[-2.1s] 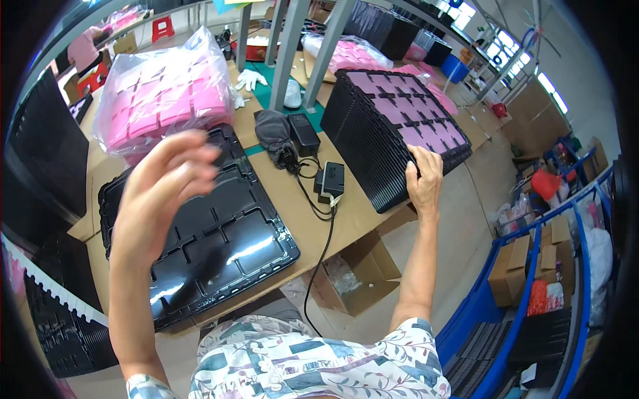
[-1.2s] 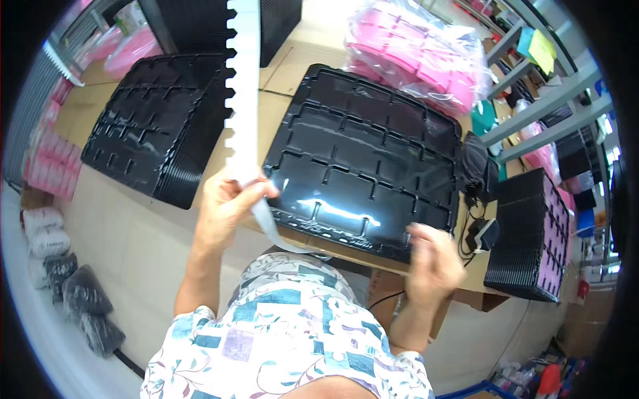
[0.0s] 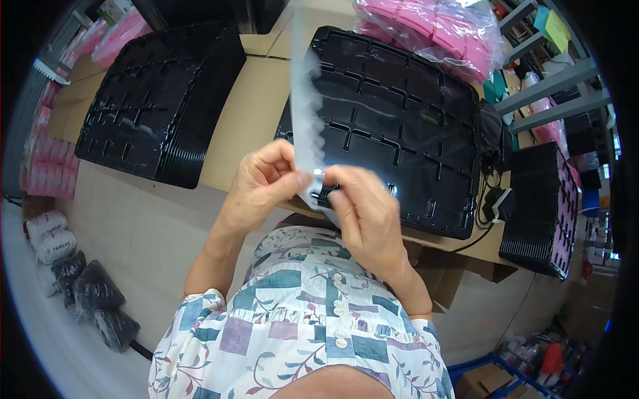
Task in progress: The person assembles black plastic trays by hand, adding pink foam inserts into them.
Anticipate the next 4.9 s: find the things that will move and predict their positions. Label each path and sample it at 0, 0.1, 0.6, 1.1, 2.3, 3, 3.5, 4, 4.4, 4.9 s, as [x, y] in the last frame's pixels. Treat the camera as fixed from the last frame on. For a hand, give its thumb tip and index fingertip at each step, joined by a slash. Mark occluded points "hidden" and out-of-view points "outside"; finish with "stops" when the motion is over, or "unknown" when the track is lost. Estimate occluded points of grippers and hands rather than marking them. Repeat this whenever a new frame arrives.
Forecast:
white notched adhesive tab strip: [306, 105] [297, 103] [293, 98] [299, 108] [197, 91] [208, 99] [209, 96] [247, 104] [261, 106] [375, 100]
small white adhesive tab: hidden hidden hidden [327, 190] [324, 160] [319, 159] [373, 158] hidden hidden hidden
small white adhesive tab: hidden hidden hidden hidden hidden hidden hidden hidden [323, 191] [449, 200]
left hand: [310, 176]/[305, 173] [304, 168]/[294, 168] [322, 172]/[326, 155] [323, 156]/[324, 158] [276, 178]/[272, 176] [277, 178]/[276, 175] [273, 180]/[275, 174] [309, 187]/[314, 176] [323, 168]/[324, 174] [343, 211]/[340, 209]
right hand: [336, 192]/[333, 176] [334, 200]/[335, 180] [334, 185]/[339, 184] [339, 198]/[340, 197] [341, 157]/[345, 154] [328, 157]/[335, 152] [379, 145]/[378, 149] [323, 189]/[328, 182] [331, 196]/[330, 200] [458, 199]/[459, 200]

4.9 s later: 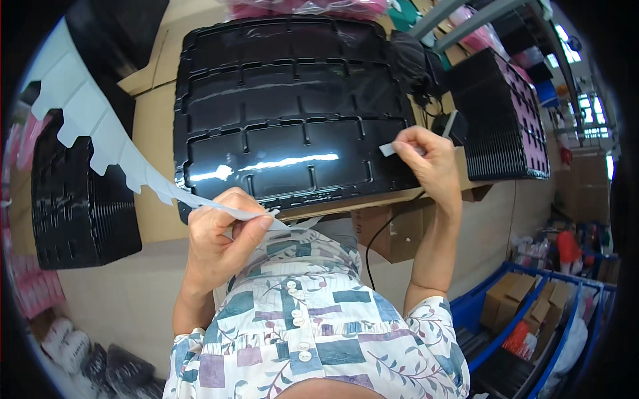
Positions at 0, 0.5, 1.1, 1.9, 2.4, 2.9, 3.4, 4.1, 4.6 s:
white notched adhesive tab strip: [125, 160] [133, 148] [130, 137] [185, 100] [173, 107] [177, 105] [107, 129] [107, 179] [114, 149]
small white adhesive tab: hidden hidden hidden hidden hidden [334, 186] [363, 46] [381, 43] [397, 42]
left hand: [267, 217]/[263, 217] [266, 211]/[259, 209] [268, 212]/[261, 210] [290, 184]/[286, 162] [285, 170]/[283, 153] [296, 183]/[291, 172] [260, 175]/[258, 171] [269, 186]/[262, 187] [260, 176]/[256, 174]
right hand: [398, 144]/[400, 146] [394, 142]/[400, 142] [392, 142]/[398, 144] [364, 171]/[361, 167] [303, 178]/[308, 176] [336, 174]/[343, 171] [369, 42]/[373, 44] [364, 42]/[369, 41] [400, 40]/[399, 48]

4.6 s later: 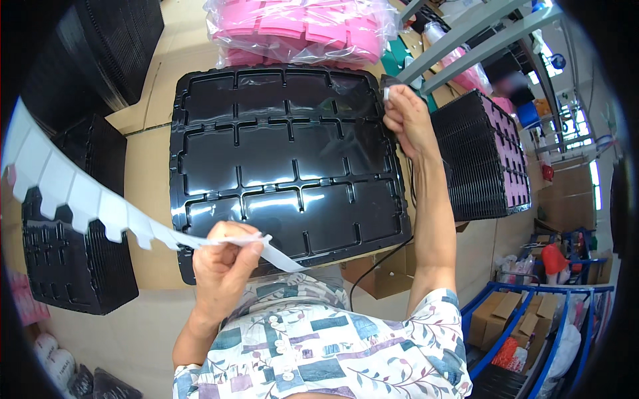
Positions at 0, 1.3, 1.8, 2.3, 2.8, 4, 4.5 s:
white notched adhesive tab strip: [113, 211] [197, 146] [68, 226] [81, 201] [91, 200] [15, 179] [15, 179]
small white adhesive tab: hidden [276, 230] [221, 118] [218, 99] [218, 100] hidden hidden
left hand: [258, 242]/[254, 241] [264, 209]/[269, 220] [209, 244]/[207, 252] [220, 247]/[212, 254] [223, 249]/[213, 257] [106, 361]/[81, 361] [400, 118]/[377, 108]
right hand: [390, 92]/[388, 100] [291, 222]/[288, 228] [227, 107]/[236, 104] [223, 91]/[231, 89] [221, 95]/[229, 89] [408, 247]/[409, 253] [412, 253]/[412, 252]

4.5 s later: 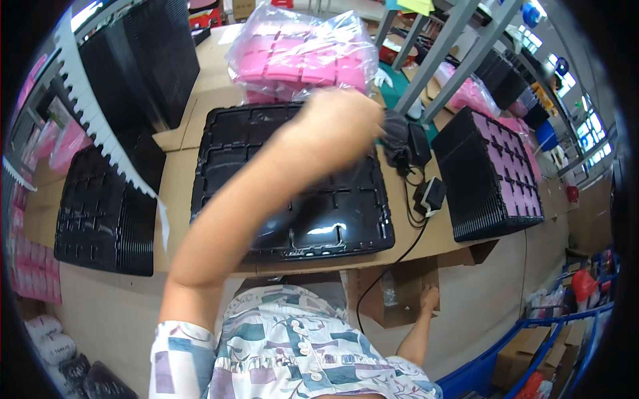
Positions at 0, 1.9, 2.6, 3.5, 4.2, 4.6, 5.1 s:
pink foam insert sheet: hidden [305, 60] [301, 59] [302, 81] [297, 154] [293, 167] [291, 173]
left hand: [372, 134]/[354, 129] [287, 60]/[286, 50] [273, 52]/[283, 59] [221, 100]/[222, 102] [207, 204]/[201, 175] [207, 217]/[209, 205] [204, 224]/[207, 212]
right hand: [429, 288]/[429, 286] [299, 60]/[304, 52] [313, 39]/[314, 40] [367, 89]/[362, 83] [380, 191]/[377, 194] [386, 203]/[391, 193] [381, 215]/[385, 204]

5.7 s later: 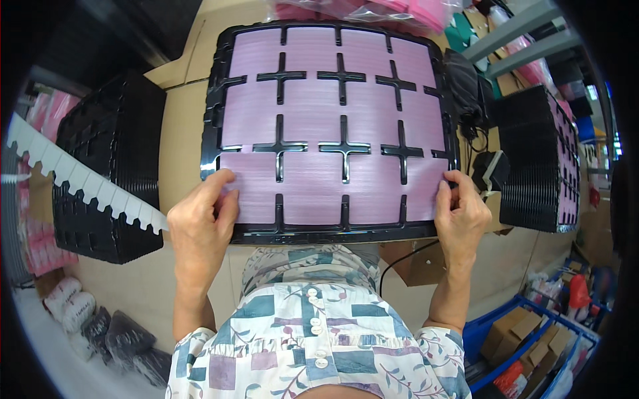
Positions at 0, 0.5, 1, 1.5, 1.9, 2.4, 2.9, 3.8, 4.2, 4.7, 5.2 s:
black plastic tray: [341, 125] [341, 125] [341, 125] [341, 125] [341, 125] [341, 125] [341, 125] [329, 120] [361, 103] [577, 174] [572, 160]
pink foam insert sheet: [337, 118] [327, 116] [333, 119] [336, 117] [335, 116] [335, 116] [335, 116] [331, 113] [371, 96] [581, 175] [575, 162]
left hand: [227, 195]/[225, 177] [225, 194]/[226, 186] [224, 198]/[223, 190] [257, 214]/[256, 187] [278, 214]/[254, 172] [260, 195]/[252, 169] [266, 86]/[258, 65] [217, 159]/[187, 127] [177, 180]/[168, 130] [555, 153]/[551, 143] [528, 238]/[524, 199]
right hand: [448, 184]/[451, 175] [448, 184]/[449, 177] [441, 184]/[444, 179] [414, 223]/[436, 191] [392, 222]/[424, 175] [423, 210]/[439, 175] [423, 90]/[430, 74] [444, 180]/[456, 175] [503, 203]/[516, 187] [526, 205]/[554, 197] [552, 210]/[562, 199]

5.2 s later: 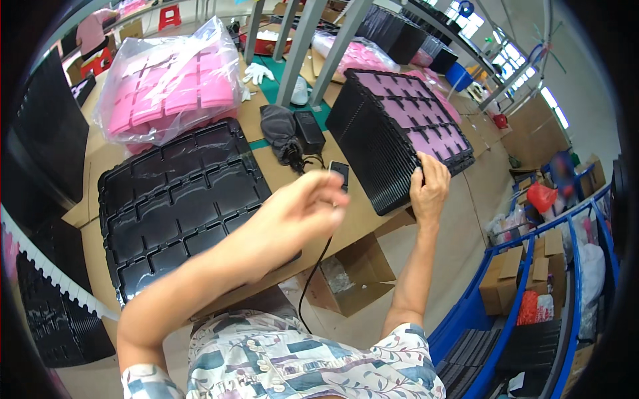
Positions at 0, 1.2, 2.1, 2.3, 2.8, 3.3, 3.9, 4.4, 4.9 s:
white notched adhesive tab strip: [55, 276] [68, 283] [86, 270] [83, 270] [62, 298] [59, 304] [76, 280] [73, 274] [76, 280]
small white adhesive tab: hidden hidden hidden hidden [144, 295] [149, 282] [154, 280] hidden hidden
left hand: [345, 216]/[341, 187] [156, 317]/[135, 266] [147, 279]/[147, 277] [139, 274]/[142, 277] [138, 295]/[137, 300] [115, 314]/[116, 313] [125, 302]/[126, 305] stops
right hand: [420, 168]/[423, 152] [177, 298]/[161, 277] [158, 282]/[162, 280] [159, 277]/[160, 284] [152, 292]/[146, 293] [150, 274]/[154, 272] [156, 270]/[158, 269] [158, 280]/[154, 279] [155, 288]/[154, 286]

